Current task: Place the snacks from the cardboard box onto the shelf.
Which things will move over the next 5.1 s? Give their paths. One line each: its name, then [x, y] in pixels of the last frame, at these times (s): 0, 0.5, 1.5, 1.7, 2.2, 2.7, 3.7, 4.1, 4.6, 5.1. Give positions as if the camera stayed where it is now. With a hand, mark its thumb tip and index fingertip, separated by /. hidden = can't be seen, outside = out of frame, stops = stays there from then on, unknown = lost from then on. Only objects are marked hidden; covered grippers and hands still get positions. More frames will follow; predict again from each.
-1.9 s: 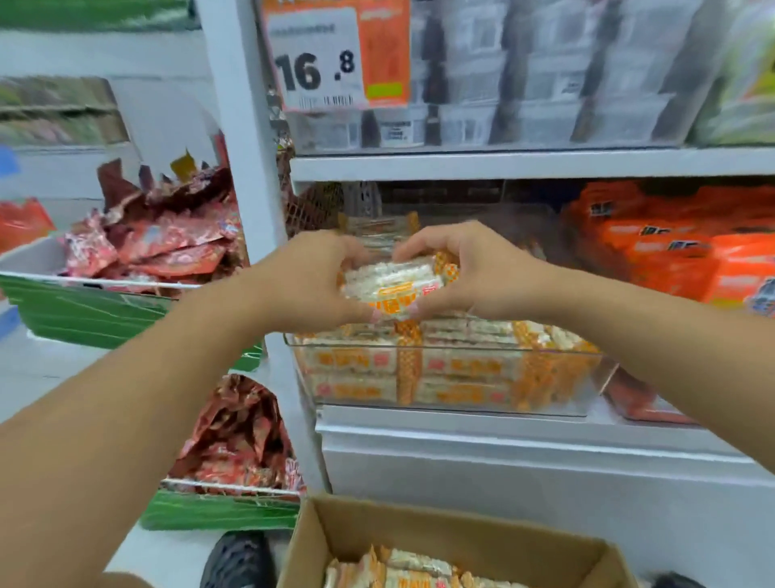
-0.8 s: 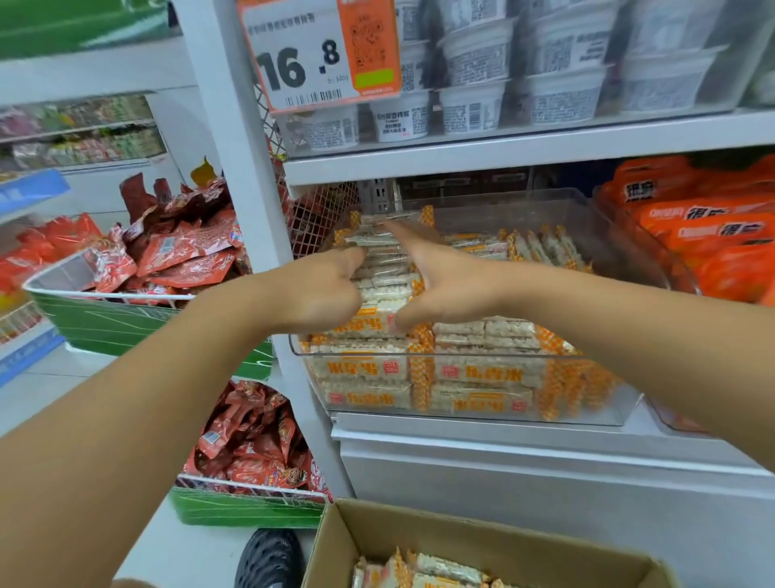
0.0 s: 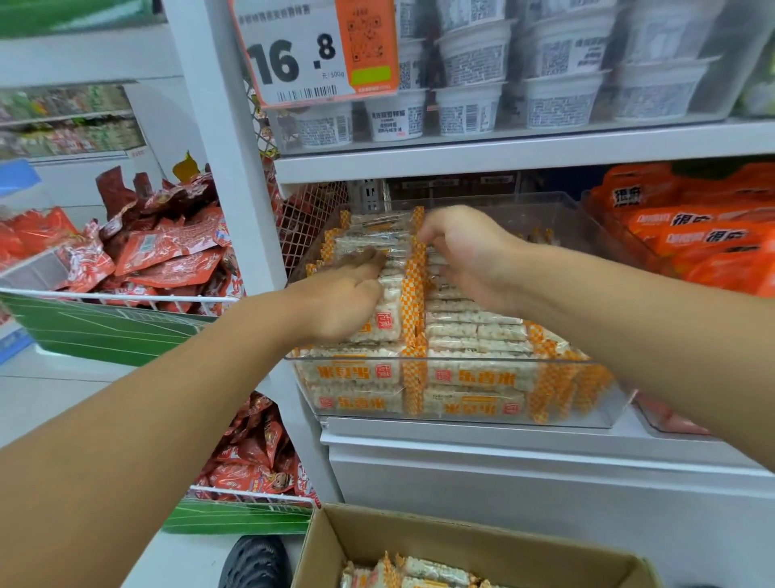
bunch of orange-and-white snack bars: [373, 315] [380, 318] hidden hidden hidden hidden hidden [345, 363] stops
bunch of orange-and-white snack bars: hidden hidden hidden hidden outside outside outside [500, 506] [536, 373] [510, 335]
left hand: [378, 278]/[385, 249] [382, 272]/[377, 247] outside outside outside outside outside outside/[514, 485] [523, 457]/[527, 351] [471, 382]/[487, 303]
right hand: [413, 243]/[402, 240] [392, 236]/[389, 241] outside outside outside outside outside [528, 564]/[541, 567] [545, 280]/[514, 301] [520, 381]/[514, 306]

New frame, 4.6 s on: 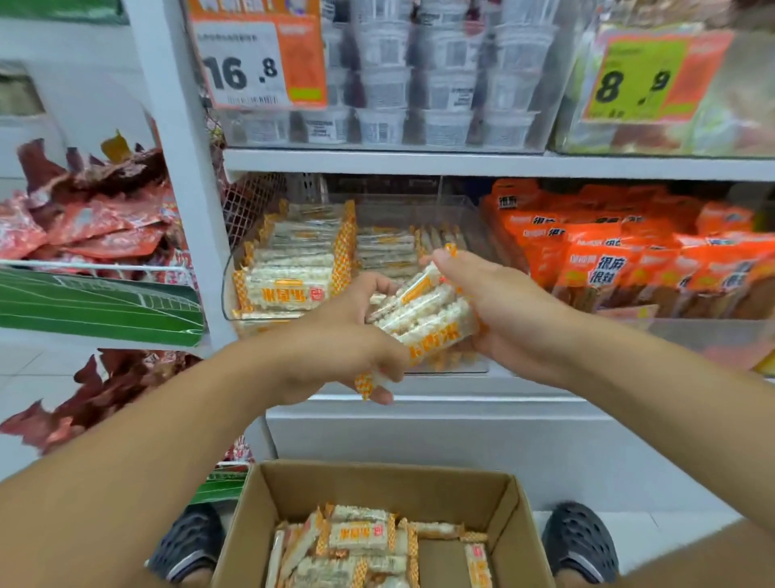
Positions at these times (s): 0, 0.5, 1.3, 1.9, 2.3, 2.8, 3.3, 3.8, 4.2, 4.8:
bunch of orange-and-white snack bars: [420, 318] [404, 290] [413, 235] [386, 225] [380, 221] [379, 223] [391, 215] stops
left hand: [408, 372]/[416, 304] [375, 323]/[389, 269] [326, 253]/[310, 262] [326, 253]/[327, 231] [326, 255]/[325, 234] [327, 251]/[319, 233] [341, 463]/[337, 446] outside [332, 581]/[329, 586] [356, 545]/[356, 514]
right hand: [426, 252]/[409, 270] [404, 317]/[407, 271] [405, 244]/[431, 215] [382, 226]/[394, 190] [363, 227]/[370, 193] [366, 226]/[371, 191] [388, 410]/[400, 446] outside outside [384, 562]/[387, 555]

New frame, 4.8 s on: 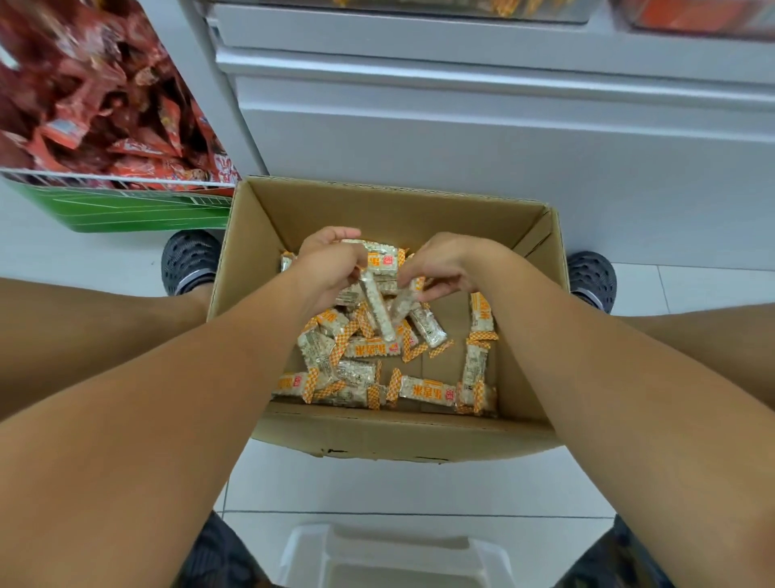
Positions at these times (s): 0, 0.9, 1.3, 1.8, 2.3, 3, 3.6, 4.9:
bunch of orange-and-white snack bars: [375, 301] [349, 288] [348, 290] [381, 277] [433, 139] outside outside hidden
left hand: [366, 265]/[365, 238] [381, 289]/[356, 301] [366, 281]/[347, 284] [413, 270]/[401, 268] [433, 175]/[416, 124] outside outside [394, 342]/[385, 351]
right hand: [394, 280]/[397, 277] [394, 301]/[403, 327] [408, 365]/[418, 365] [396, 257]/[393, 246] [448, 148]/[446, 123] outside outside [451, 408]/[449, 387]

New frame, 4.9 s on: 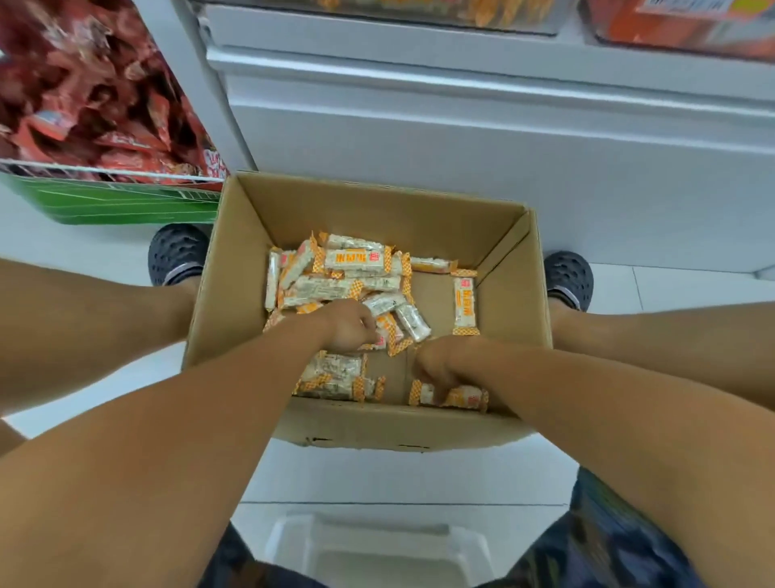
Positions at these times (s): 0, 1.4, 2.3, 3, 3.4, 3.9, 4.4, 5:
bunch of orange-and-white snack bars: [371, 337] [364, 324] [363, 308] [386, 140] outside outside outside outside
left hand: [379, 336]/[371, 344] [386, 304]/[352, 300] [377, 288]/[374, 296] [416, 162]/[427, 138] outside outside outside [320, 260]/[313, 249]
right hand: [434, 401]/[432, 380] [416, 388]/[424, 376] [425, 328]/[422, 326] [457, 141]/[440, 49] outside outside outside [421, 299]/[427, 284]

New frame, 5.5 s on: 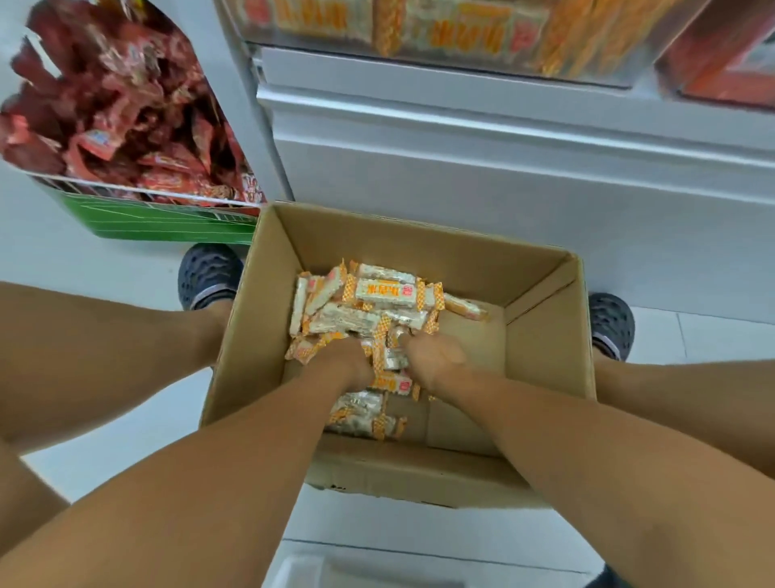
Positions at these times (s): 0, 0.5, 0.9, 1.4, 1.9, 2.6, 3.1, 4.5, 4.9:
bunch of orange-and-white snack bars: hidden [374, 313] [373, 309] [375, 327] [389, 314] outside outside outside outside
left hand: [363, 377]/[352, 375] [379, 335]/[360, 321] [392, 317]/[379, 338] [398, 327]/[344, 307] [400, 309]/[372, 306] outside unknown
right hand: [415, 359]/[407, 339] [412, 350]/[433, 356] [414, 383]/[417, 387] [467, 323]/[466, 303] [439, 328]/[430, 333] outside outside outside outside

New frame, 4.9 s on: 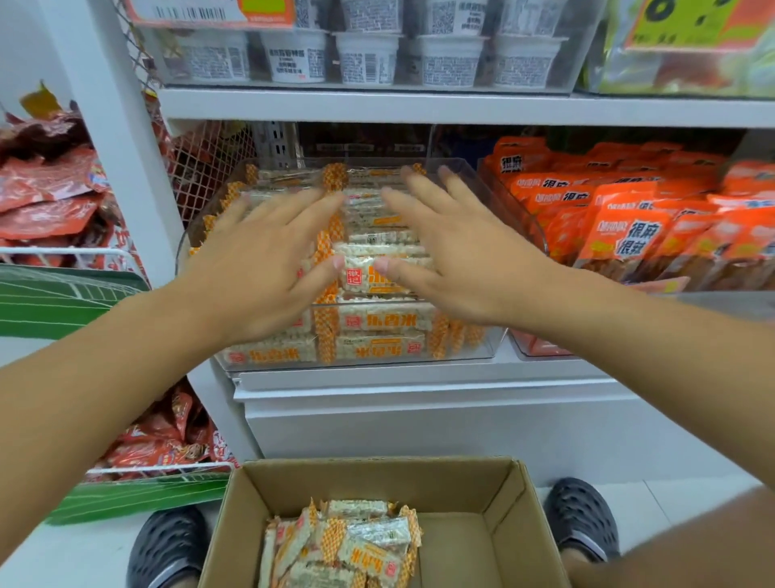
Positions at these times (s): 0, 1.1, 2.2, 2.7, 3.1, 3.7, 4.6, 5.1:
bunch of orange-and-white snack bars: hidden [327, 540] [319, 575] [332, 573] [344, 581] [345, 558] [347, 450] [461, 240]
left hand: [345, 253]/[344, 192] [346, 536]/[329, 550] [326, 541]/[277, 541] [335, 505]/[292, 535] [349, 546]/[299, 542] [336, 548]/[352, 543] [286, 340]/[351, 343] [437, 193]/[402, 178]
right hand: [371, 260]/[383, 194] [333, 586]/[345, 568] outside/[387, 578] [354, 580]/[341, 558] [401, 583]/[413, 555] [358, 577]/[344, 545] [349, 456]/[363, 370] [451, 220]/[441, 161]

